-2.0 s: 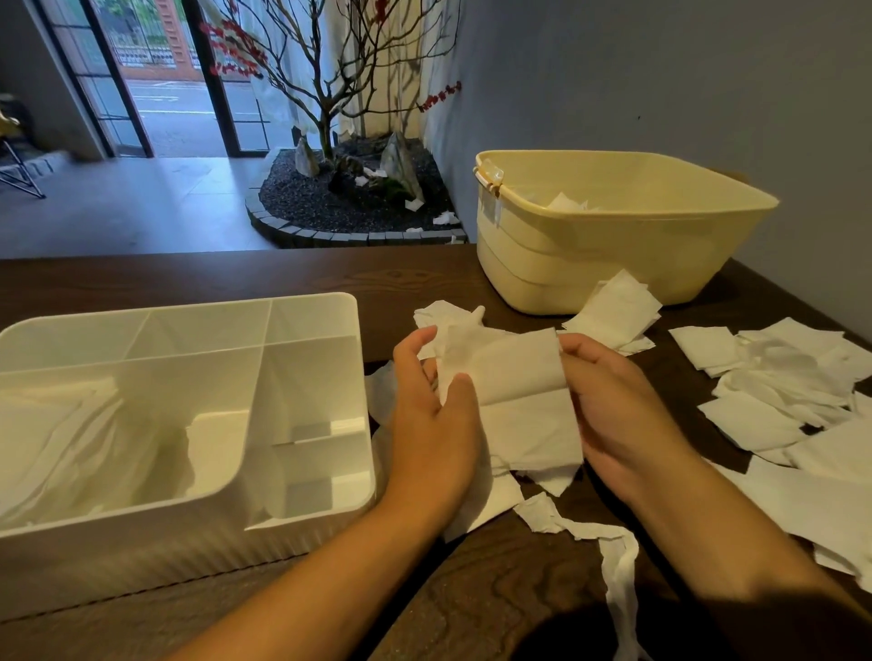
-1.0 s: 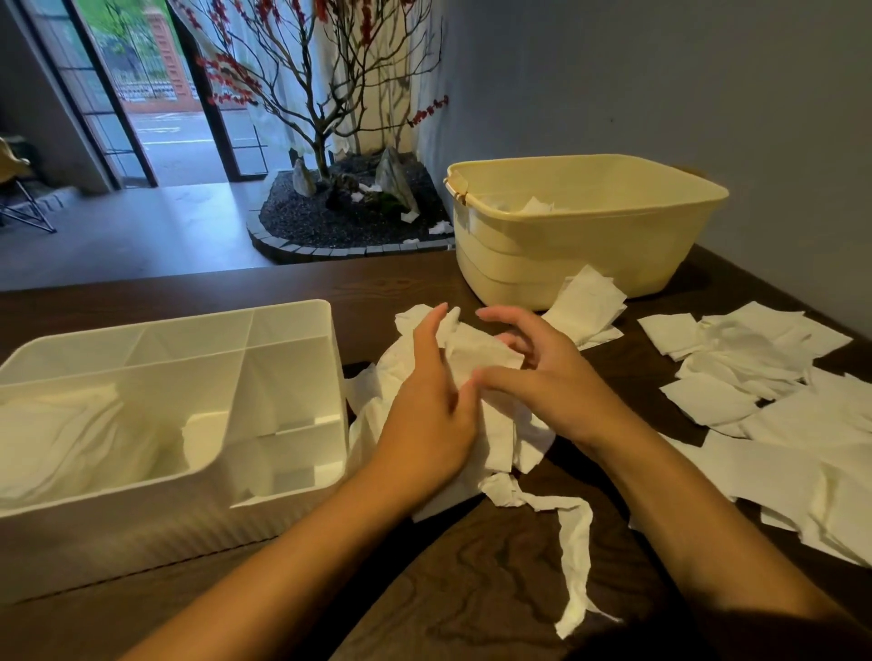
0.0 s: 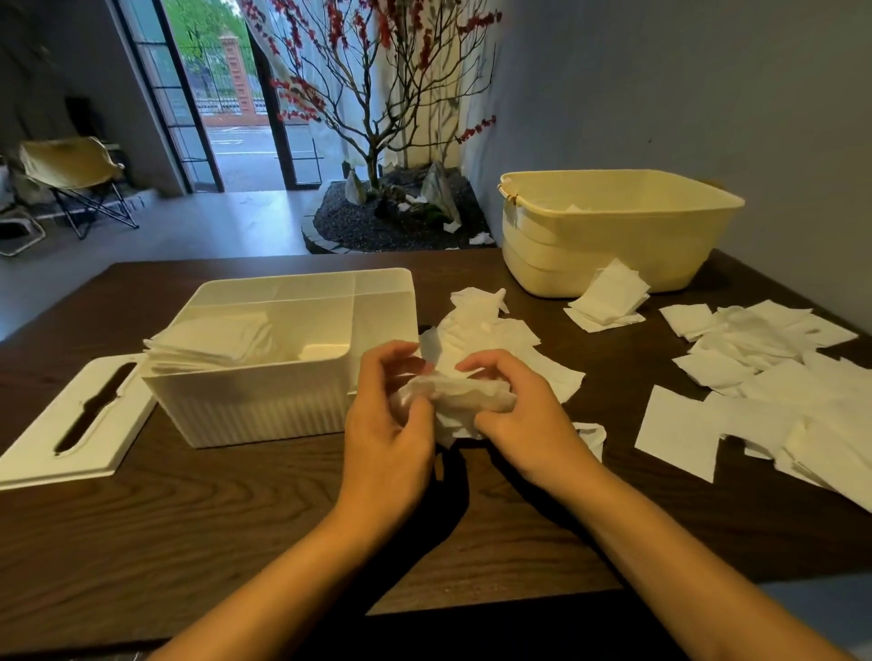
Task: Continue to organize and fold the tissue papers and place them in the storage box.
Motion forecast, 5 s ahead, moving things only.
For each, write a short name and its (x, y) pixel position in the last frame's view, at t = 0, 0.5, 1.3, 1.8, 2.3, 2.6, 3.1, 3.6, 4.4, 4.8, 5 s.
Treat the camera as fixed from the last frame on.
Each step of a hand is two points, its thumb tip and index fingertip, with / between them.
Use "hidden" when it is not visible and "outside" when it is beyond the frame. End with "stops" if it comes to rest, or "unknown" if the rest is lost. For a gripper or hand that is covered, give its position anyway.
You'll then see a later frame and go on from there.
stack of folded white tissues: (454, 401) (471, 405) (481, 341) (486, 312) (484, 317) (485, 318) (495, 333) (524, 355) (503, 341) (483, 338) (482, 338)
small folded white tissue: hidden hidden (552, 369) (584, 344) (580, 353) (589, 328) (589, 309) (576, 326) (553, 336) (539, 319) (538, 320)
left hand: (424, 396)/(420, 350) (481, 424)/(469, 394) (493, 349)/(493, 337) (492, 320)/(494, 316) (476, 318)/(488, 313) (484, 319)/(497, 306) (493, 321)/(499, 312) (503, 313)/(511, 323) (514, 334)/(495, 312) (493, 339)/(472, 310) (489, 335)/(467, 308)
right hand: (473, 420)/(455, 370) (469, 422)/(461, 373) (520, 364)/(536, 358) (563, 298)/(562, 296) (568, 329)/(557, 313) (548, 312)/(544, 290) (576, 294)/(553, 265) (537, 306)/(538, 280) (523, 337)/(519, 298) (537, 333)/(523, 288) (538, 303)/(524, 285)

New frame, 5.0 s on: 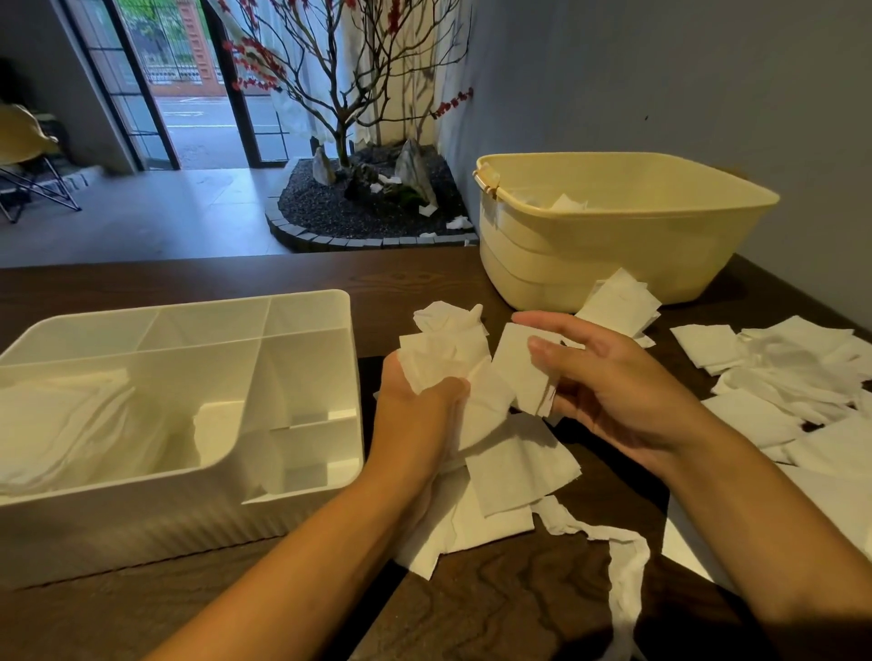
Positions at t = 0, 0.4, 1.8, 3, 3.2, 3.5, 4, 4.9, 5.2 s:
stack of folded white tissues: (452, 382) (452, 384) (489, 398) (438, 375) (442, 374) (450, 379) (495, 401) (352, 458) (270, 543)
folded white tissue sheet: (522, 465) (522, 465) (522, 465) (545, 377) (554, 352) (565, 348) hidden hidden hidden
left hand: (461, 380)/(433, 340) (457, 380)/(430, 342) (460, 342)/(463, 334) (411, 357)/(391, 331) (417, 361)/(398, 331) (436, 370)/(414, 328) (492, 413)/(486, 343) (328, 467)/(277, 399) (240, 565)/(224, 508)
right hand: (528, 345)/(508, 317) (543, 331)/(511, 314) (489, 362)/(497, 373) (543, 357)/(535, 342) (559, 325)/(553, 313) (575, 324)/(550, 298) (500, 357)/(524, 368) (391, 480)/(381, 443) (305, 544)/(286, 502)

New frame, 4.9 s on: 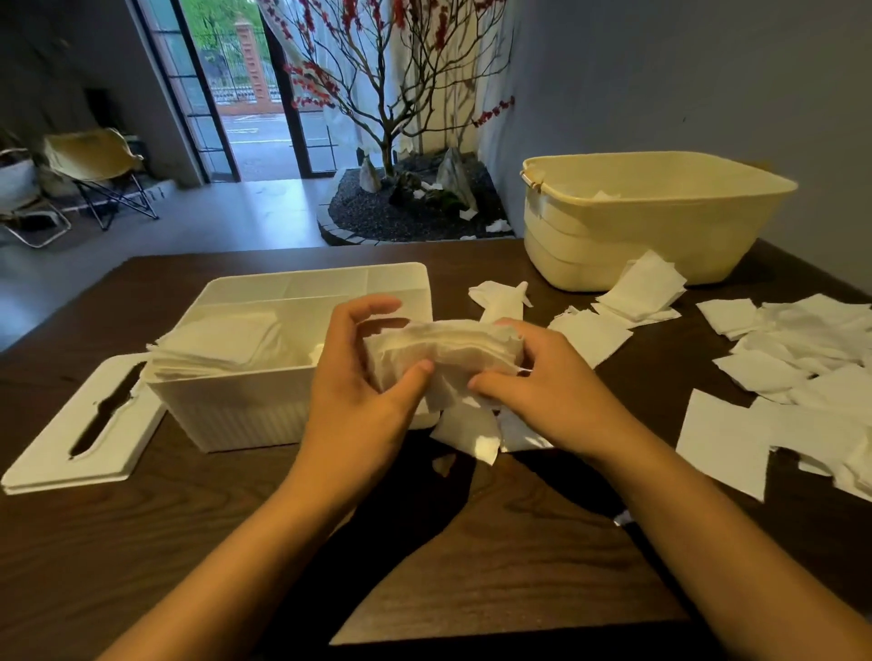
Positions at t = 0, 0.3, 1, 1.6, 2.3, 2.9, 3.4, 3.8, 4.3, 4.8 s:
stack of folded white tissues: (444, 357) (385, 416) (389, 442) (389, 437) (308, 282) (308, 252) (305, 233) (329, 259) (304, 260) (303, 303)
left hand: (429, 362)/(405, 307) (369, 425)/(364, 382) (384, 451)/(377, 416) (376, 453)/(382, 412) (319, 275)/(333, 280) (307, 242)/(329, 241) (299, 227)/(321, 224) (315, 260)/(337, 228) (308, 244)/(325, 252) (307, 308)/(298, 308)
right hand: (468, 378)/(461, 354) (407, 421)/(400, 386) (413, 459)/(405, 390) (406, 442)/(403, 418) (327, 252)/(324, 251) (405, 263)/(397, 280) (391, 244)/(381, 259) (375, 280)/(348, 280) (324, 205)/(324, 290) (344, 272)/(358, 307)

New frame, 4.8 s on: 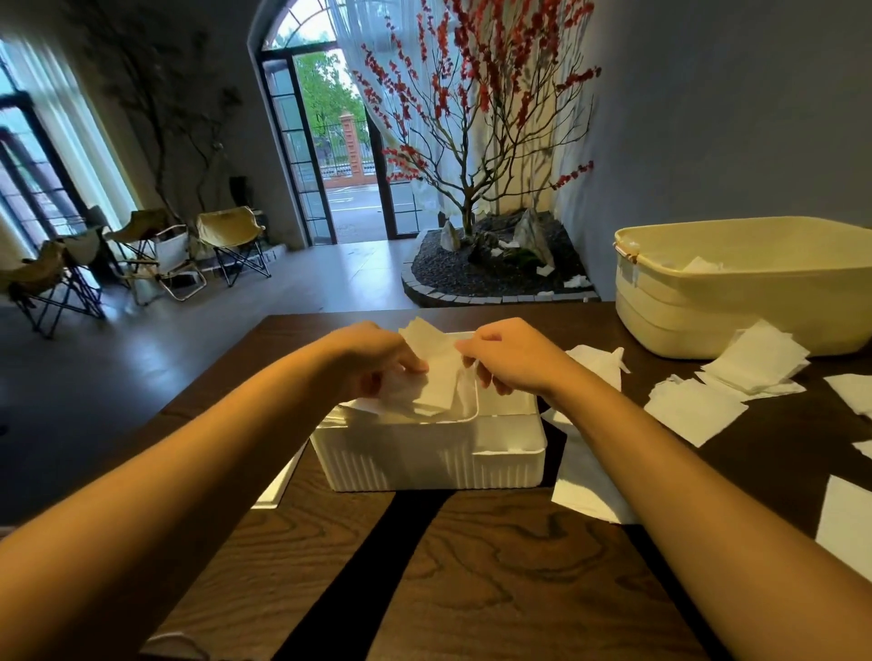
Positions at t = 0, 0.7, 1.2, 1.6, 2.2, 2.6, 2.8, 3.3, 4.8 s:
stack of folded white tissues: (425, 371) (451, 401) (450, 402) (446, 408) stops
bunch of loose white tissues: outside outside outside outside outside outside outside outside (864, 479)
left hand: (425, 374)/(414, 372) (431, 401)/(435, 405) (433, 418)/(427, 411) (436, 384)/(427, 377) (451, 421)/(461, 427) (501, 365)/(510, 354) (587, 411)/(593, 392) (737, 479)/(715, 440) (719, 502)/(678, 442)
right hand: (458, 344)/(469, 374) (463, 370)/(465, 360) (465, 371)/(462, 362) (468, 372)/(463, 363) (491, 379)/(471, 365) (543, 355)/(521, 344) (612, 372)/(592, 368) (778, 447)/(764, 432) (787, 441)/(802, 413)

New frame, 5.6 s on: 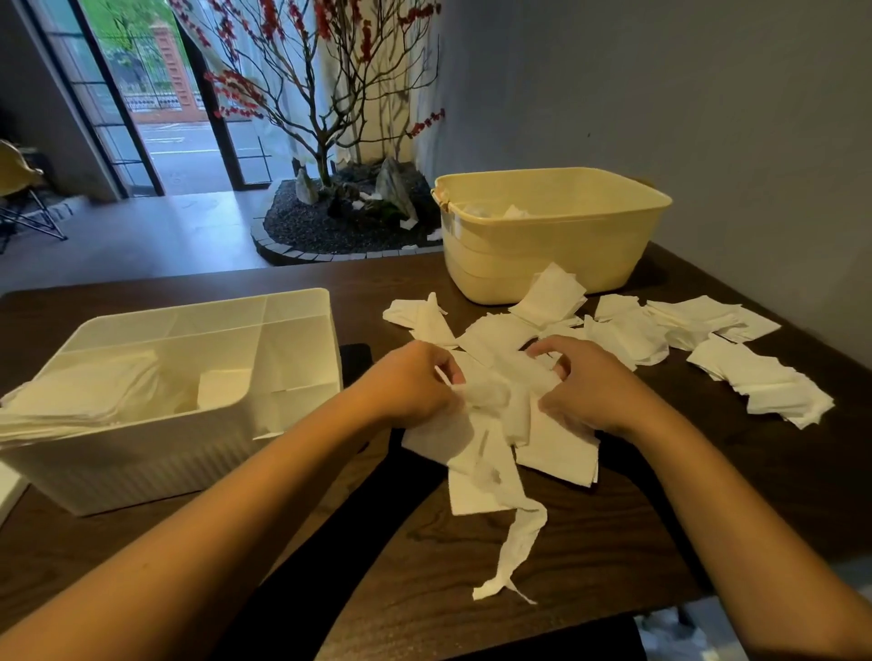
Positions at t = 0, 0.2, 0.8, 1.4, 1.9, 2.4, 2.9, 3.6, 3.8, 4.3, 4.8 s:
second stack of folded white tissues: hidden hidden hidden (494, 351) (474, 331) (452, 359) (445, 358) (450, 386) (459, 378) (434, 335) (435, 329)
bunch of loose white tissues: (531, 409) (517, 391) (525, 389) (527, 400) (527, 400) (524, 385) (516, 378) (517, 398) (508, 402) (514, 344) (521, 339)
left hand: (457, 393)/(464, 386) (443, 356)/(442, 325) (520, 414)/(501, 387) (472, 343)/(468, 328) (442, 330)/(465, 319) (438, 339)/(442, 337) (449, 349)/(447, 323) (462, 385)/(419, 356) (464, 387)/(448, 356) (424, 328)/(428, 303) (422, 303)/(433, 295)
right hand: (543, 403)/(522, 350) (532, 373)/(525, 326) (537, 361)/(527, 327) (538, 347)/(519, 320) (485, 321)/(469, 312) (496, 356)/(520, 341) (497, 360)/(496, 337) (498, 383)/(524, 356) (481, 403)/(491, 343) (507, 324)/(519, 297) (516, 314)/(536, 292)

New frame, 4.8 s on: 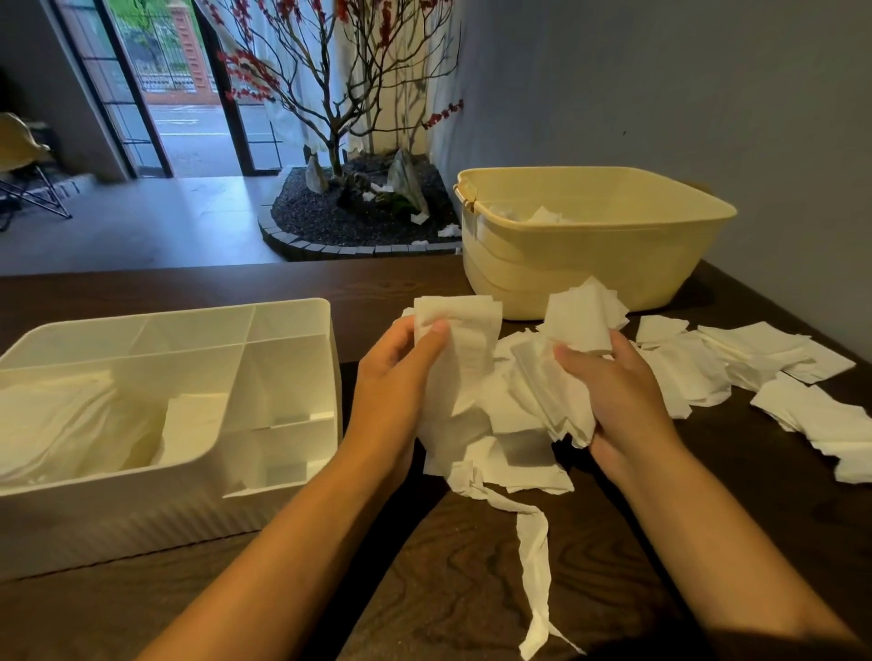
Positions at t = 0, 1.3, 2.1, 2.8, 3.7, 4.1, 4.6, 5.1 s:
second stack of folded white tissues: (456, 357) (471, 382) (465, 382) (468, 374) (434, 366) (462, 386) (509, 420) (451, 378)
bunch of loose white tissues: (561, 375) (538, 450) (541, 459) (562, 458) (551, 444) (554, 387) (573, 380) (542, 379)
left hand: (442, 325)/(457, 315) (469, 344)/(474, 339) (456, 338)/(477, 337) (449, 337)/(469, 328) (437, 330)/(409, 314) (473, 345)/(488, 338) (520, 381)/(520, 364) (445, 330)/(454, 319)
right hand: (554, 340)/(577, 314) (504, 383)/(492, 344) (496, 369)/(503, 312) (526, 334)/(511, 358) (518, 373)/(512, 345) (566, 342)/(575, 316) (583, 333)/(605, 302) (559, 339)/(547, 326)

